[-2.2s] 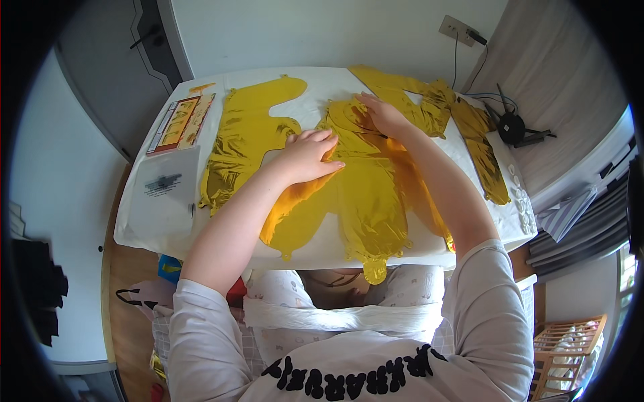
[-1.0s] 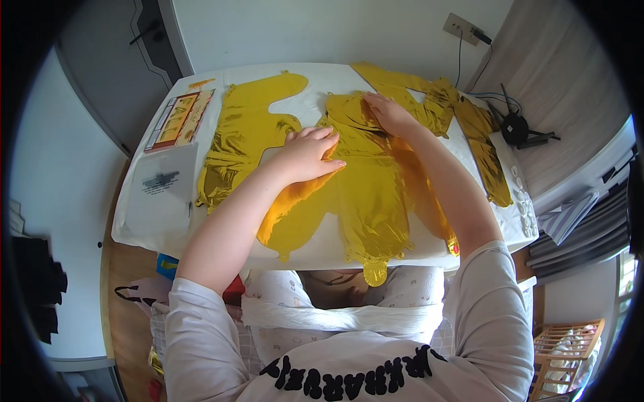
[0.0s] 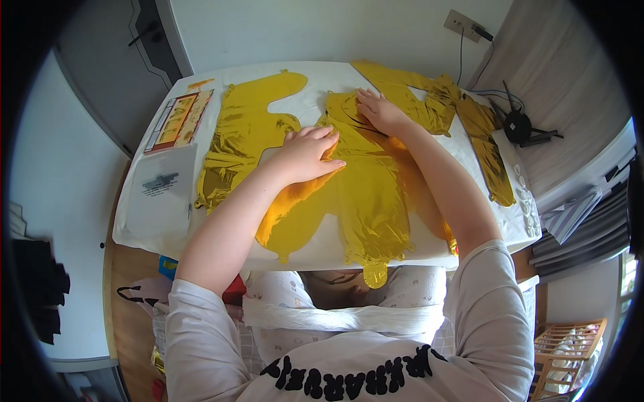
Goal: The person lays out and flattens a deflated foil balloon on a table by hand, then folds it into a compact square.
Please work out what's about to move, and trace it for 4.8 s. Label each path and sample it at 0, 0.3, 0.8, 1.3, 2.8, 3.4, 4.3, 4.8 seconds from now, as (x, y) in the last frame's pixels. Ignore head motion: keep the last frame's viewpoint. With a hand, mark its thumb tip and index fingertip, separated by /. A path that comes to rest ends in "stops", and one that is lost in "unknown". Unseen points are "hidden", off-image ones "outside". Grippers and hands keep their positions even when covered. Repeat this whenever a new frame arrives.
right hand: (360, 106)/(358, 93) (357, 110)/(356, 95) (356, 111)/(357, 94) (353, 109)/(353, 91) (401, 125)/(409, 113) (435, 183)/(436, 181) (393, 174)/(387, 144) (386, 167)/(372, 145)

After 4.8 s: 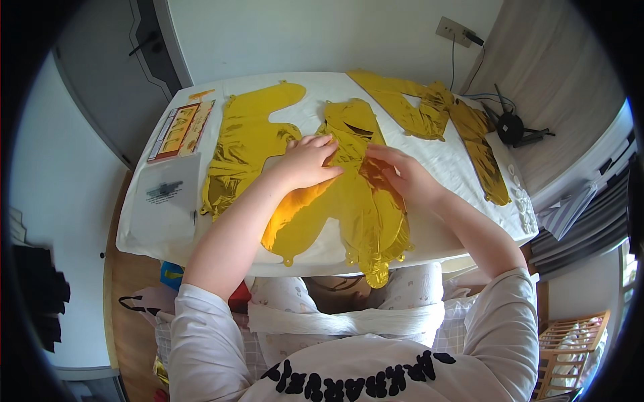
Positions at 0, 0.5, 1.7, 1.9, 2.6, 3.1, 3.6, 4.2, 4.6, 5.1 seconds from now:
gold foil leaf-shaped balloon: (354, 178) (356, 178) (357, 179) (356, 178) (351, 178) (337, 175) (346, 144) (343, 143) (355, 145) (337, 176)
right hand: (384, 172)/(370, 152) (377, 164)/(377, 139) (360, 157)/(368, 132) (358, 157)/(370, 128) (354, 157)/(366, 128) (358, 148)/(362, 126) (375, 126)/(360, 119) (373, 125)/(359, 118) (374, 130)/(366, 117) (350, 153)/(363, 123)

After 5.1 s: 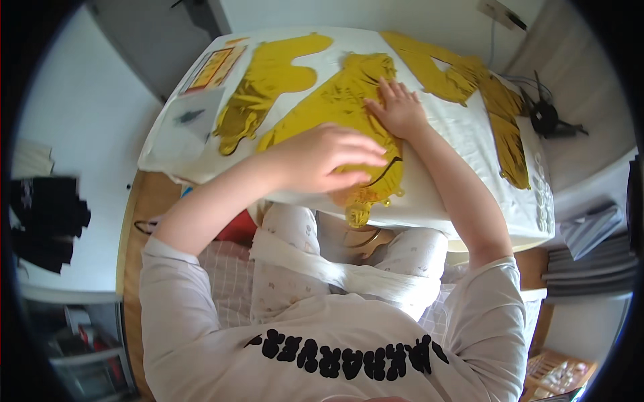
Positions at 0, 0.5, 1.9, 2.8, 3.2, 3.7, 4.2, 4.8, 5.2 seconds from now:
gold foil leaf-shaped balloon: (352, 123) (359, 124) (355, 123) (354, 122) (351, 125) (348, 128) (355, 124) (367, 128) (369, 129)
left hand: (357, 178)/(380, 166) (384, 161)/(404, 150) (382, 178)/(407, 158) (379, 190)/(409, 166) (372, 244)/(408, 204) (263, 142)/(252, 123) (273, 136)/(270, 129) (408, 145)/(406, 133) (315, 91)/(315, 78)

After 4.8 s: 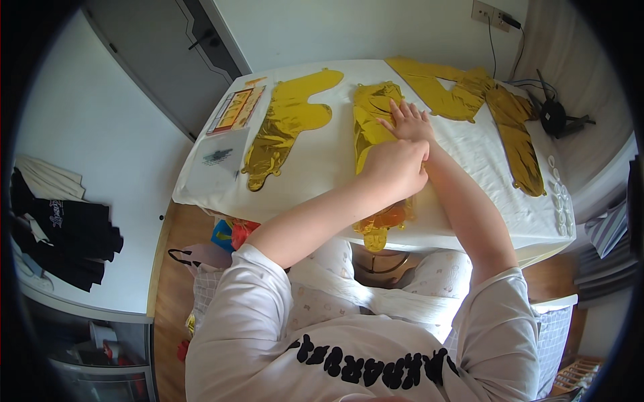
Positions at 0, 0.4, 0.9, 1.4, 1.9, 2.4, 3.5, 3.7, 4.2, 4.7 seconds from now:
left hand: (419, 169)/(416, 158) (331, 126)/(330, 113) (374, 153)/(367, 124) (374, 151)/(372, 139) (377, 155)/(374, 142) (377, 157)/(387, 147) (382, 154)/(394, 146) stops

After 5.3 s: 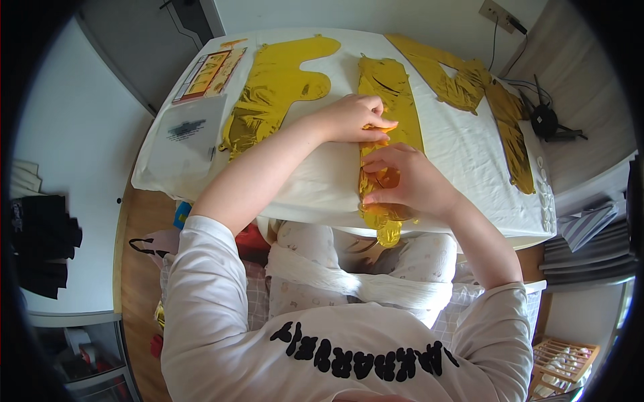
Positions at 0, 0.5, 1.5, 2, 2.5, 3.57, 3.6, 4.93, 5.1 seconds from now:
gold foil leaf-shaped balloon: (392, 141) (391, 139) (389, 139) (387, 138) (387, 137) (385, 138) (386, 137) (373, 138) (386, 136)
left hand: (384, 140)/(397, 128) (382, 136)/(399, 129) (369, 115)/(382, 99) (361, 117)/(360, 90) (360, 119)/(355, 87) (349, 140)/(358, 78) (349, 140)/(357, 79) (346, 61)/(335, 56) (351, 90)/(347, 80)
right hand: (370, 197)/(371, 167) (377, 161)/(370, 156) (369, 176)/(364, 170) (368, 176)/(362, 170) (367, 179)/(363, 171) (366, 180)/(360, 175) (366, 180)/(360, 175) (360, 181)/(353, 174) (365, 180)/(359, 173)

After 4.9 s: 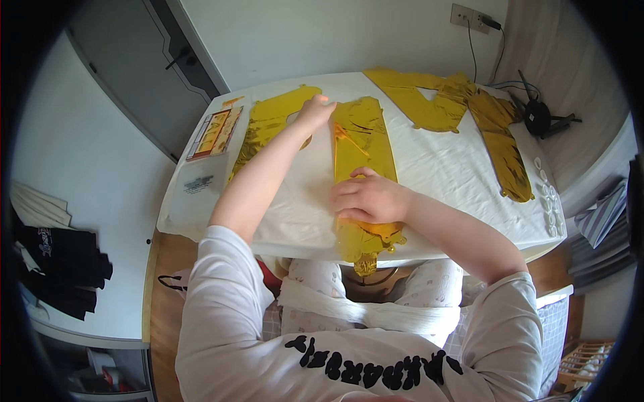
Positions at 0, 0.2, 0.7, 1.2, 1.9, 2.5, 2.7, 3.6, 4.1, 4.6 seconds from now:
left hand: (337, 107)/(329, 103) (342, 134)/(339, 124) (343, 156)/(342, 138) (342, 157)/(344, 129) (345, 172)/(348, 120) (371, 164)/(385, 136) (386, 168)/(395, 140) (391, 173)/(392, 139) (392, 184)/(393, 142) unknown

